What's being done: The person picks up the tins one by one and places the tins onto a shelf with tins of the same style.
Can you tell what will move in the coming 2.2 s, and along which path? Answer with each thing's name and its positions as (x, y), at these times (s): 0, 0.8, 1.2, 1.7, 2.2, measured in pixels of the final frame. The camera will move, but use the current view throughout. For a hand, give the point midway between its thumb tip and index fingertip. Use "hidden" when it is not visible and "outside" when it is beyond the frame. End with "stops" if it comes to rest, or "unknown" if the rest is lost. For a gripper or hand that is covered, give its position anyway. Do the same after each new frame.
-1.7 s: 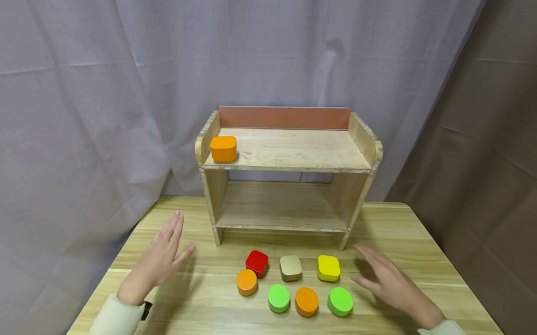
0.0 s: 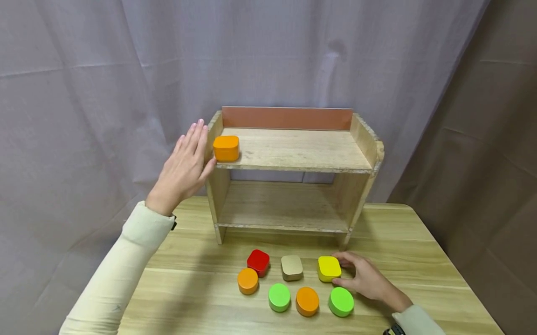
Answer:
yellow square tin: (329, 269) (333, 258) (329, 251) (317, 234) (298, 207)
right hand: (339, 267) (342, 258) (339, 250) (328, 235) (311, 207)

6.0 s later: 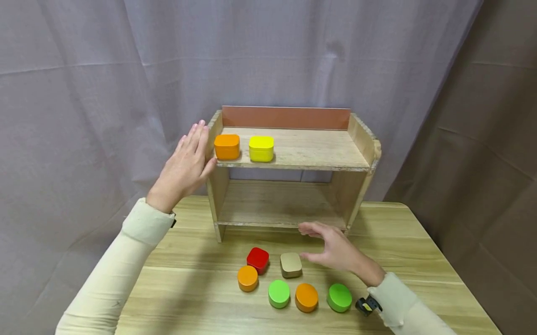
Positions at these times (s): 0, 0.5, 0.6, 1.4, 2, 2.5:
gold square tin: (291, 264) (291, 264) (291, 264) (291, 265) (293, 261) (300, 249)
right hand: (308, 240) (304, 259) (304, 260) (302, 263) (304, 262) (311, 250)

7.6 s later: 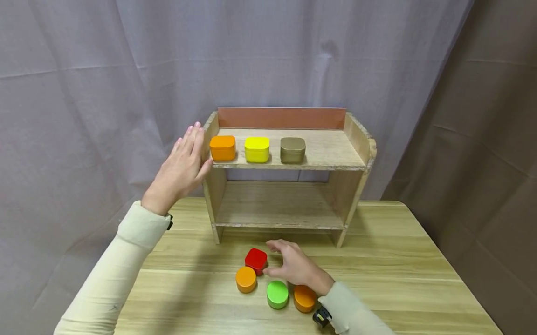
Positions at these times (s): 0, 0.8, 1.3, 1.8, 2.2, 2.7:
red square tin: (256, 261) (256, 261) (258, 259) (267, 252) (285, 246) (316, 218)
right hand: (273, 256) (268, 260) (270, 259) (280, 253) (298, 245) (329, 218)

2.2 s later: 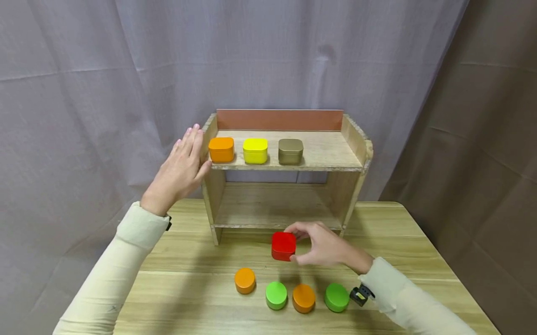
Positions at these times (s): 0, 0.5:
red square tin: (284, 247) (314, 218)
right hand: (296, 245) (326, 219)

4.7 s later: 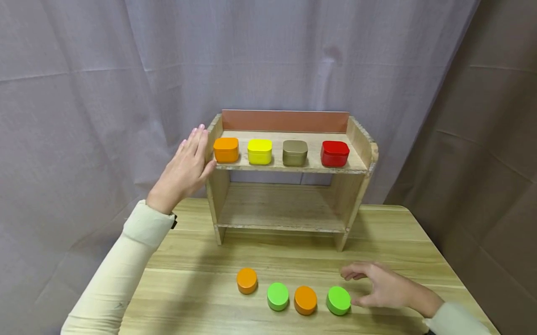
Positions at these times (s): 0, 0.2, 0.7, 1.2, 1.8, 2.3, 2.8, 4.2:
green round tin: (338, 301) (338, 301) (338, 300) (335, 295) (313, 269) (278, 253) (254, 236) (233, 213)
right hand: (353, 285) (350, 290) (347, 296) (342, 293) (321, 269) (288, 253) (264, 236) (242, 214)

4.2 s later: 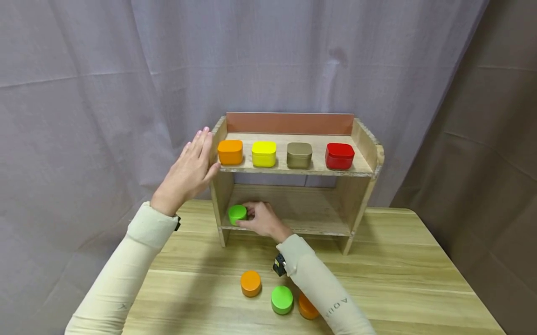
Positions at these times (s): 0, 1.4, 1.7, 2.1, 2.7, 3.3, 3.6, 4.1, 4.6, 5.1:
green round tin: (282, 300) (282, 300) (282, 300) (282, 300) (282, 299) (282, 291) (280, 280) (275, 263) (271, 236) (267, 221)
right hand: (246, 216) (291, 262) (294, 283) (292, 295) (289, 297) (289, 290) (289, 280) (285, 263) (281, 237) (277, 221)

